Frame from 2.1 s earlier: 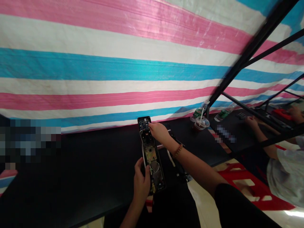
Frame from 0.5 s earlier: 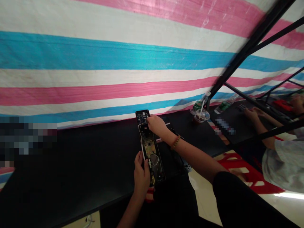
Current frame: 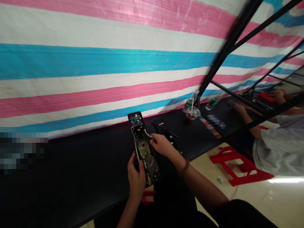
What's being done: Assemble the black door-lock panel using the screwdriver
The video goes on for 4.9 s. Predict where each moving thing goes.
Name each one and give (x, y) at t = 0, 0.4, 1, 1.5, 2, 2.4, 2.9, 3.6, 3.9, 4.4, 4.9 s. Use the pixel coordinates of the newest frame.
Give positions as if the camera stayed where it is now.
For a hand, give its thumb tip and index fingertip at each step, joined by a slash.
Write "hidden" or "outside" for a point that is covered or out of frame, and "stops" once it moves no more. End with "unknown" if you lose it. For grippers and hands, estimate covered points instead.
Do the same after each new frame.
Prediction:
black metal back plate: (167, 137) (167, 137) (168, 143) (171, 141) (176, 138) (136, 152) (143, 153) (146, 142) (144, 145) stops
white lock cable: (150, 137) (150, 154) (132, 146) (135, 148) (147, 143) (143, 133) (150, 134) (152, 152) (150, 154) stops
left hand: (140, 161)/(135, 155) (146, 159)/(144, 154) (129, 156)/(123, 149) (132, 162)/(126, 154) (146, 156)/(144, 150) (133, 147)/(131, 143) (125, 158)/(116, 146) (140, 188)/(143, 183) (134, 167)/(129, 156) (140, 155)/(134, 148) (139, 153)/(134, 146)
right hand: (151, 141)/(149, 134) (169, 153)/(164, 150) (177, 162)/(174, 158) (180, 155)/(181, 161) (186, 155)/(189, 162) (182, 213)/(186, 208) (170, 199)/(174, 198) (155, 166)/(158, 172) (151, 171)/(152, 175) (148, 176)/(149, 160) (148, 176)/(147, 158)

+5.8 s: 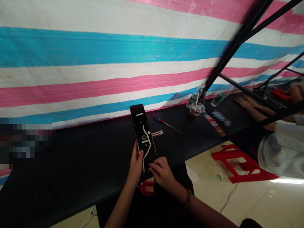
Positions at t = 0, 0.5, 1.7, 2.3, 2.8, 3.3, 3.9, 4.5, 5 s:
right hand: (151, 169)/(148, 166) (152, 169)/(148, 168) (154, 166)/(154, 173) (155, 169)/(154, 165) (155, 168)/(153, 167) (155, 169)/(152, 167) (155, 169)/(154, 168) (155, 169)/(152, 168) (154, 168)/(152, 166)

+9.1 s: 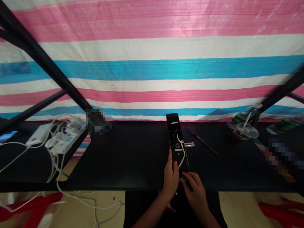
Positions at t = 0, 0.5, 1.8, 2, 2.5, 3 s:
left hand: (174, 161)/(170, 150) (175, 161)/(170, 150) (181, 179)/(184, 178) (181, 180)/(185, 176) (180, 181)/(185, 179) (181, 180)/(185, 177)
right hand: (184, 180)/(182, 174) (185, 180)/(180, 177) (185, 179)/(183, 182) (183, 178)/(184, 182) (185, 179)/(186, 183) (184, 179)/(186, 186)

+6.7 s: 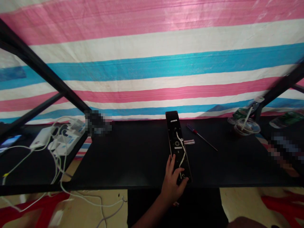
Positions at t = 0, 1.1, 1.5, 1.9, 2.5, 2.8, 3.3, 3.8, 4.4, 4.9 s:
screwdriver with purple and red handle: (200, 136) (200, 136) (200, 136) (200, 136) (201, 136) (202, 136) (221, 155) (220, 178) (224, 172) hidden
small black screw: hidden hidden hidden hidden hidden hidden (150, 148) (168, 164) (174, 164) (177, 186)
left hand: (184, 178)/(184, 171) (183, 178)/(184, 174) (179, 176)/(182, 175) (179, 177)/(183, 176) (146, 151)/(147, 148) (148, 150)/(149, 150) (151, 149)/(150, 149) (167, 157)/(165, 158) (175, 166)/(170, 167) (173, 184)/(171, 183)

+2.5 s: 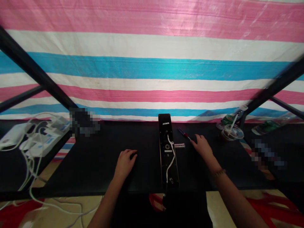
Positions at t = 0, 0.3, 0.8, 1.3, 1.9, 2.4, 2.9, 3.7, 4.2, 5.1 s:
screwdriver with purple and red handle: (191, 141) (192, 140) (208, 160) (204, 183) (209, 177) hidden hidden (184, 107) (176, 105) (172, 105)
small black screw: hidden hidden (139, 152) (156, 169) (162, 169) (163, 192) (161, 175) (169, 114) hidden hidden
left hand: (135, 154)/(137, 151) (137, 153)/(138, 153) (140, 152)/(140, 152) (155, 162)/(154, 162) (163, 171)/(158, 172) (159, 191)/(157, 189) (160, 176)/(155, 178) (162, 157)/(159, 148) stops
right hand: (192, 141)/(194, 137) (191, 141)/(191, 143) (200, 161)/(199, 161) (194, 182)/(190, 181) (202, 176)/(197, 176) unknown

